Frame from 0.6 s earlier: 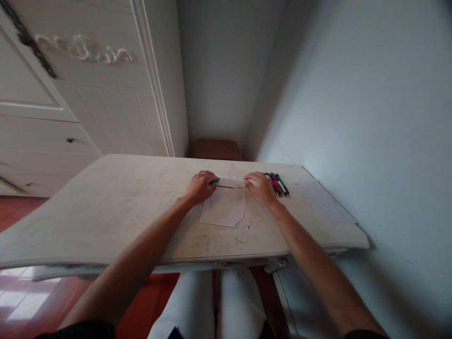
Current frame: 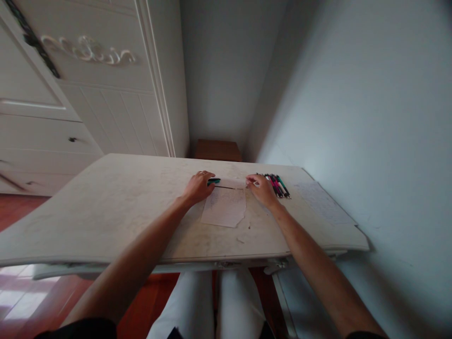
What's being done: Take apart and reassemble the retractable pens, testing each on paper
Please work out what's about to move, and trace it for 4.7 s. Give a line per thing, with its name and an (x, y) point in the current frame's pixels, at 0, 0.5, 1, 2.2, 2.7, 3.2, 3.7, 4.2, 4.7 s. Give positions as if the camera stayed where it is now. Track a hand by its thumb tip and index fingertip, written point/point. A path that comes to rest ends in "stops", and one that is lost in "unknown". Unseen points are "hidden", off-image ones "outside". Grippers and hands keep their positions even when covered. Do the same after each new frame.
thin pen ink refill: (226, 187) (226, 187) (228, 188) (229, 188) (227, 188) (227, 188) (234, 180) (250, 167) (254, 161)
left hand: (212, 184)/(215, 177) (214, 184)/(217, 182) (216, 185)/(220, 183) (216, 186)/(218, 186) (217, 186)/(218, 186) (218, 186)/(219, 186) (220, 183)/(217, 185) (221, 179)/(221, 181) (234, 176)/(234, 177)
right hand: (248, 182)/(245, 179) (244, 185)/(241, 184) (241, 188)/(239, 189) (239, 188)/(237, 190) (233, 188)/(231, 189) (230, 188)/(228, 190) (241, 179)/(239, 182) (255, 170)/(253, 174) (260, 168)/(258, 170)

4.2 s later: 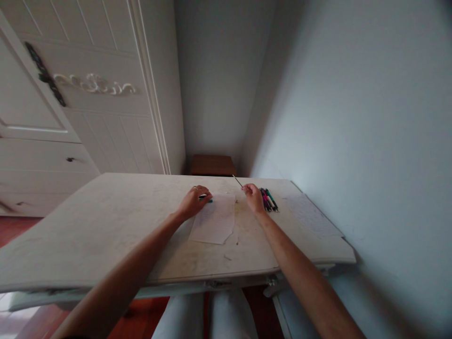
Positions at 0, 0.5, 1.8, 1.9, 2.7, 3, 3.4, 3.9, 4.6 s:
thin pen ink refill: (239, 183) (241, 177) (219, 197) (219, 198) (219, 199) stops
left hand: (211, 196)/(211, 197) (225, 191)/(226, 192) (205, 198)/(206, 199) (206, 198)/(207, 200) (207, 200)/(209, 201) (207, 201)/(209, 201) (207, 202)/(209, 201) (207, 201)/(209, 200) (206, 202)/(209, 197)
right hand: (244, 186)/(243, 189) (248, 183)/(247, 185) (229, 198)/(226, 199) (229, 198)/(226, 199) (227, 200)/(226, 200) (227, 200)/(225, 197) (226, 202)/(225, 196) (226, 202)/(224, 198) (226, 201)/(224, 203)

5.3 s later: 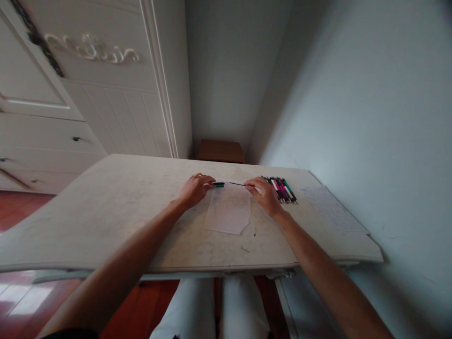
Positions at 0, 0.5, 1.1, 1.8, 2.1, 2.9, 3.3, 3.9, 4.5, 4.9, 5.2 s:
green pen barrel: (218, 186) (218, 183) (220, 184) (225, 188) (227, 189) (227, 187) (228, 188) (229, 188) (229, 187) (227, 186) (220, 177)
left hand: (212, 185)/(216, 183) (212, 183)/(216, 179) (215, 183)/(218, 181) (220, 188)/(224, 187) (221, 189)/(224, 188) (222, 188)/(224, 187) (223, 189)/(225, 188) (223, 190)/(226, 188) (223, 187)/(225, 186) (221, 185)/(223, 183) (216, 178)/(214, 175)
right hand: (246, 186)/(243, 187) (249, 184)/(245, 186) (248, 185)/(245, 187) (243, 190)/(240, 189) (244, 188)/(242, 188) (246, 187)/(244, 187) (245, 188)/(243, 187) (246, 187)/(245, 185) (244, 188)/(243, 184) (247, 186)/(248, 177) (259, 176)/(255, 178)

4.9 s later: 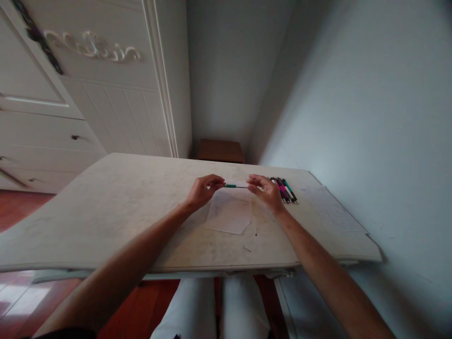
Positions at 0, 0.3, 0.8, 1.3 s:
thin pen ink refill: (240, 187) (235, 175) (226, 168) (225, 167)
green pen barrel: (229, 186) (221, 177) (215, 172) (214, 172)
left hand: (223, 185)/(224, 183) (217, 178)/(215, 175) (209, 174)/(209, 171) (209, 173)/(209, 171)
right hand: (249, 186)/(249, 177) (260, 176)/(256, 178) (230, 184)/(228, 182) (226, 184)/(225, 184)

